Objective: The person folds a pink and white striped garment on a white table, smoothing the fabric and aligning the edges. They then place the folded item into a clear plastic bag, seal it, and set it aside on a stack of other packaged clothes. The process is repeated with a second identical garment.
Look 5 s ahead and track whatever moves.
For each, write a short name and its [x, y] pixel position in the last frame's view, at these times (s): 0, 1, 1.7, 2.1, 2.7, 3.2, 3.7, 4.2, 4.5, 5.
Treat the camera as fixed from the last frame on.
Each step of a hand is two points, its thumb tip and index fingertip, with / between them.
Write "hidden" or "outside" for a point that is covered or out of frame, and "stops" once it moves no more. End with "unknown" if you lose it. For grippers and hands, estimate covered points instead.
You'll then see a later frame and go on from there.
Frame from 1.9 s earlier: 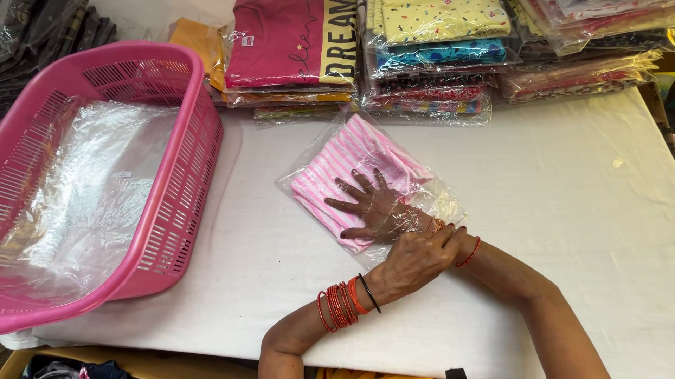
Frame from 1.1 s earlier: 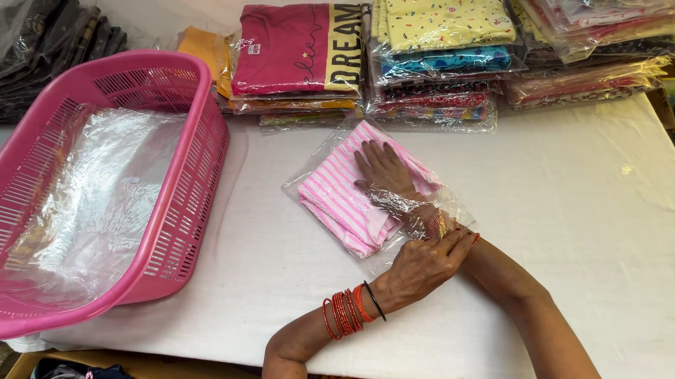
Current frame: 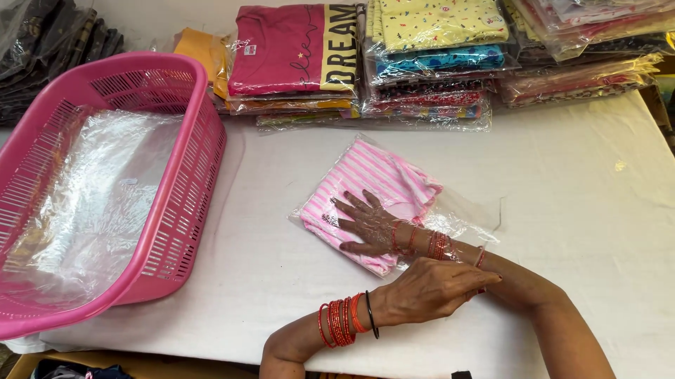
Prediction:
pink and white striped garment: [367, 200] [368, 204] [363, 206] [361, 205] [357, 199] [365, 208] [369, 205] [390, 197] [397, 201] [397, 201]
clear plastic bag: [390, 211] [397, 228] [396, 230] [393, 226] [391, 225] [396, 230] [396, 227] [402, 220] [413, 229] [408, 221]
left hand: [476, 294]/[496, 275] [409, 215]/[407, 193] [396, 212]/[395, 194] [389, 208]/[386, 188] [410, 244]/[407, 203] [422, 313]/[423, 279] [377, 293]/[373, 292] [353, 261]/[335, 228] [387, 283]/[362, 242] [452, 285]/[461, 266]
right hand: [342, 244]/[328, 213] [456, 270]/[446, 248] [409, 211]/[399, 186] [413, 224]/[401, 195] [426, 222]/[417, 196] [540, 194]/[522, 189] [447, 195]/[449, 174] [472, 232]/[472, 207] [489, 233]/[491, 219] [447, 303]/[436, 280]

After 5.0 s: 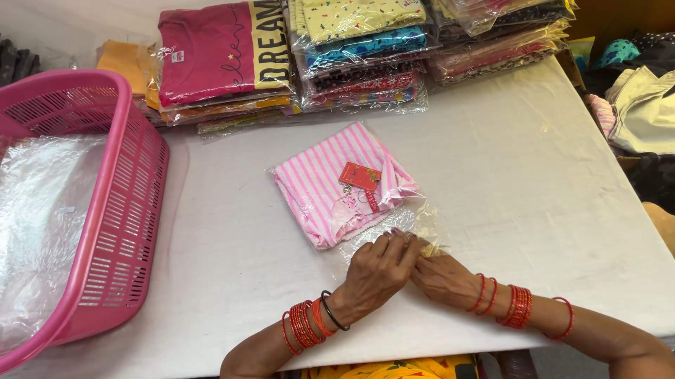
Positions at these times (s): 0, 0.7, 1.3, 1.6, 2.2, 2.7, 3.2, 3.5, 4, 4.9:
pink and white striped garment: [344, 184] [347, 183] [350, 174] [350, 175] [359, 174] stops
clear plastic bag: [359, 202] [362, 203] [372, 197] [371, 197] [382, 197] [375, 203] [366, 203] [367, 208] [368, 206] [362, 185]
left hand: [407, 255]/[412, 236] [428, 262]/[429, 245] [382, 225]/[356, 188] [383, 229]/[351, 191] [381, 259]/[349, 193] [344, 264]/[334, 189] [377, 308]/[378, 268] [327, 264]/[306, 242] [325, 257]/[312, 226] [314, 243]/[315, 223]
right hand: [409, 275]/[396, 255] [421, 193]/[404, 182] [419, 191]/[411, 171] [418, 201]/[408, 171] [431, 209]/[420, 180] [446, 304]/[435, 269] [421, 226]/[419, 185] [434, 225]/[442, 180] [438, 213]/[429, 184] [442, 207]/[433, 181]

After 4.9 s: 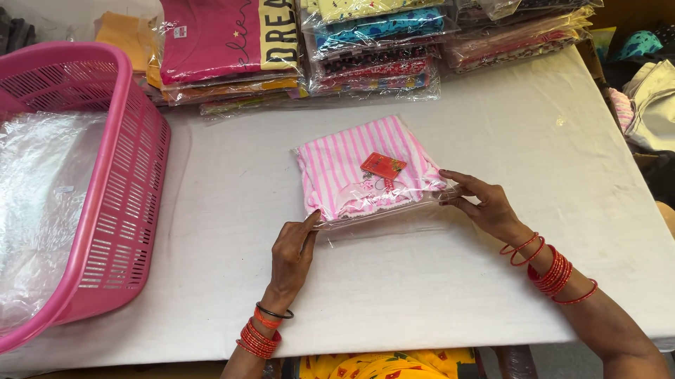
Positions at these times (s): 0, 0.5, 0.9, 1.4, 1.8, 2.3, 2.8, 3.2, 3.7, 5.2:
pink and white striped garment: [367, 168] [356, 172] [342, 184] [335, 186] [328, 192] [326, 193] [243, 61] [229, 24] [224, 4] [237, 16]
clear plastic bag: [369, 177] [357, 175] [340, 189] [332, 190] [325, 196] [324, 197] [242, 62] [228, 24] [223, 6] [235, 18]
left hand: [317, 233]/[320, 213] [291, 217]/[299, 209] [275, 207]/[260, 196] [261, 204]/[287, 199] [303, 220]/[267, 195] [305, 225]/[286, 188] [215, 131]/[194, 72] [201, 50]/[181, 10] [266, 68]/[245, 32] unknown
right hand: [449, 204]/[442, 176] [432, 213]/[438, 202] [401, 246]/[398, 230] [345, 267]/[345, 264] [361, 186]/[361, 160] [372, 190]/[368, 158] [309, 100]/[296, 39] [275, 43]/[270, 7] [302, 89]/[277, 40] [442, 176]/[431, 153]

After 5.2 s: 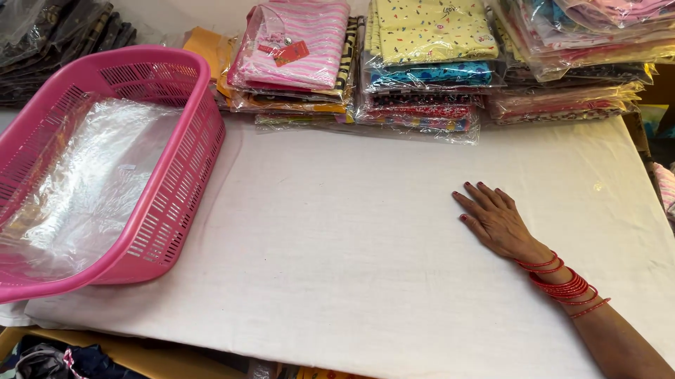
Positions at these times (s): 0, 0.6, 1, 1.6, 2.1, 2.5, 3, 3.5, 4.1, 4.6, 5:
pink and white striped garment: hidden hidden [179, 310] [360, 257] [356, 244] [372, 262] [490, 229] [489, 202] [506, 241] [484, 226] [448, 178]
right hand: [463, 218]/[456, 194] [462, 219]/[455, 195] [464, 216]/[457, 193] [470, 259]/[464, 211] [481, 227]/[478, 228] [551, 226]/[549, 173] [480, 259]/[494, 207] [584, 254]/[575, 228] [481, 309]/[484, 297] [523, 275]/[513, 220] [618, 187]/[612, 183]

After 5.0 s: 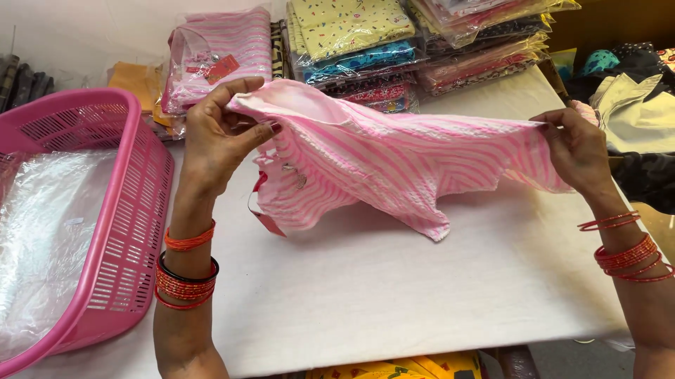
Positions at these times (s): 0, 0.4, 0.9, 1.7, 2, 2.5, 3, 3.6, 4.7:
pink and white striped garment: [395, 153] [362, 169] [372, 167] [424, 84] [414, 163] [391, 251] [394, 253] [413, 226] [408, 196]
left hand: [277, 125]/[263, 83] [250, 143]/[241, 130] [251, 130]/[240, 128] [269, 99]/[261, 91] [267, 239]/[274, 234] [261, 307]/[268, 284] [321, 198]/[308, 185] [329, 163]/[317, 150] [287, 266]/[292, 251]
right hand: [542, 127]/[537, 124] [456, 132]/[463, 107] [504, 140]/[507, 136] [629, 6]/outside [590, 167]/[582, 159] [549, 296]/[528, 286] [416, 143]/[412, 119] [479, 97]/[486, 86] [483, 292]/[464, 258]

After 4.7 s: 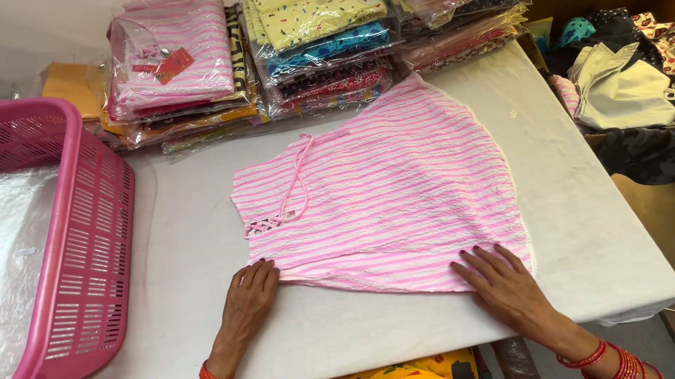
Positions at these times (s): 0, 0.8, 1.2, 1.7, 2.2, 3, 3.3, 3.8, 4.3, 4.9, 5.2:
pink and white striped garment: [390, 200] [377, 236] [375, 242] [382, 241] [401, 229] [431, 217] [423, 223] [418, 223] [425, 222] [424, 204] [427, 202]
left hand: [271, 286]/[275, 270] [349, 247]/[350, 217] [407, 170]/[408, 143] [404, 117]/[389, 109] [434, 77]/[432, 72] [424, 80]/[425, 70] [443, 92]/[436, 80] [471, 93]/[456, 109] [466, 85]/[471, 74] [357, 288]/[356, 245] [330, 321]/[321, 283]
right hand: [474, 292]/[452, 259] [475, 273]/[457, 222] [459, 246]/[454, 208] [485, 347]/[479, 303] [517, 344]/[505, 326] [581, 315]/[577, 297] [584, 318]/[572, 288] [551, 291]/[551, 263] [589, 248]/[604, 236] [485, 125]/[482, 101] [482, 190]/[478, 149]

